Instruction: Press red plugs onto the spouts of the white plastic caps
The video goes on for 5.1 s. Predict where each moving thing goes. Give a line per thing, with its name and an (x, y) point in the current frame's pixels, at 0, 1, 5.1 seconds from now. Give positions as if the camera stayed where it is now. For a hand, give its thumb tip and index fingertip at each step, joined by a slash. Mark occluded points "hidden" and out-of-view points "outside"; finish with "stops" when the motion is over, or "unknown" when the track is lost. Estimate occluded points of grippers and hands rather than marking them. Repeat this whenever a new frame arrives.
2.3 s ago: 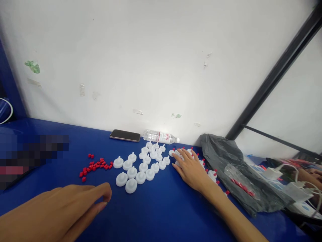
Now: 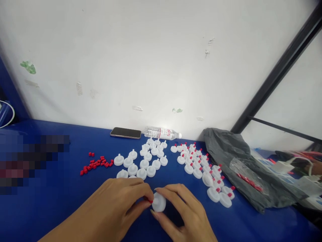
white plastic spout cap: (159, 202) (167, 207) (182, 168)
white plastic spout cap: (132, 183) (132, 183) (161, 204)
small red plug: (151, 201) hidden (185, 164)
right hand: (157, 211)/(156, 191) (163, 215)/(163, 192) (157, 211)/(153, 190)

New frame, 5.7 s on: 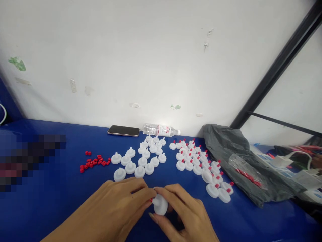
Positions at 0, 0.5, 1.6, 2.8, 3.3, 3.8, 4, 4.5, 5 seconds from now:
white plastic spout cap: (160, 204) (163, 208) (181, 177) stops
white plastic spout cap: (120, 175) (120, 175) (120, 175) (121, 180) (155, 204) (163, 198) (165, 194) (167, 192) (170, 196)
small red plug: (151, 200) hidden (183, 173) stops
small red plug: hidden hidden hidden hidden (151, 205) (147, 191) (152, 202) (157, 198) (158, 195)
left hand: (141, 200)/(153, 206) (147, 213)/(155, 214) (80, 164)/(84, 164) (122, 175)/(121, 183) (148, 200)/(154, 209) (145, 189)/(149, 195) (151, 198)/(157, 206) (156, 196)/(161, 202) (155, 190)/(162, 195)
right hand: (153, 216)/(154, 191) (158, 219)/(157, 193) (166, 205)/(163, 212) (163, 199)/(157, 200) (151, 216)/(150, 194) (164, 206)/(166, 199) (167, 199)/(166, 191) (165, 199)/(165, 181) (162, 208)/(168, 189)

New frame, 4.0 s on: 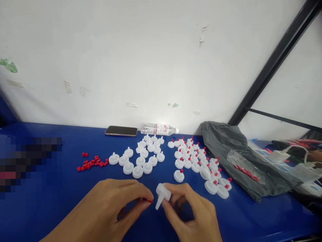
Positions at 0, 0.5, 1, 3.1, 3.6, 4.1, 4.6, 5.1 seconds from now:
white plastic spout cap: (163, 193) (165, 191) (168, 195) (169, 164) stops
white plastic spout cap: (128, 168) (128, 168) (128, 168) (128, 168) (140, 186) (155, 209) stops
small red plug: (151, 201) (155, 197) (156, 194) (171, 159) stops
left hand: (149, 198)/(155, 205) (154, 195)/(158, 201) (152, 190)/(160, 194) (94, 172)/(102, 165) unknown
right hand: (165, 198)/(164, 190) (163, 198)/(162, 180) (159, 207)/(165, 188) (156, 199)/(155, 193) (153, 209)/(149, 197) (147, 223)/(146, 195) stops

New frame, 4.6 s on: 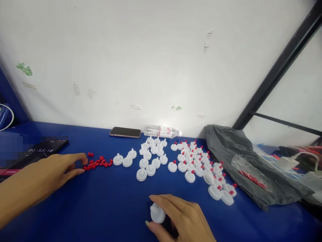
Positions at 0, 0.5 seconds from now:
left hand: (81, 161)/(85, 166) (83, 165)/(82, 172)

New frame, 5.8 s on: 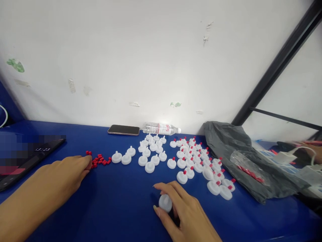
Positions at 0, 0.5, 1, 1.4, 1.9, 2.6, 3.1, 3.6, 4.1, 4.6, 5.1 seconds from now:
white plastic spout cap: (166, 202) (164, 203) (167, 203) (167, 205) (166, 209) (171, 210) (172, 215) (160, 195) (173, 172) stops
white plastic spout cap: (150, 167) (150, 167) (150, 167) (150, 167) (150, 167) (150, 167) (150, 167) (150, 167) (150, 167) (157, 182) (165, 198)
small red plug: hidden hidden hidden (163, 202) (163, 205) hidden hidden (163, 191) (175, 166) stops
right hand: (159, 209)/(152, 189) (159, 211)/(159, 188) (160, 209)/(163, 189) (159, 212)/(162, 192) (156, 215)/(157, 194) (161, 224)/(163, 201) (161, 231)/(162, 202) (162, 202)/(158, 182) (160, 199)/(159, 183) (158, 202)/(155, 187) (160, 204)/(157, 195)

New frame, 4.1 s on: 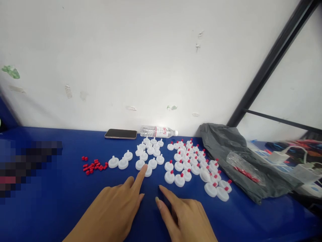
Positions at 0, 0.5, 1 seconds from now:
white plastic spout cap: (148, 171) (155, 186) (162, 202)
right hand: (158, 204)/(157, 187) (156, 207)/(152, 191) (158, 209)/(155, 200)

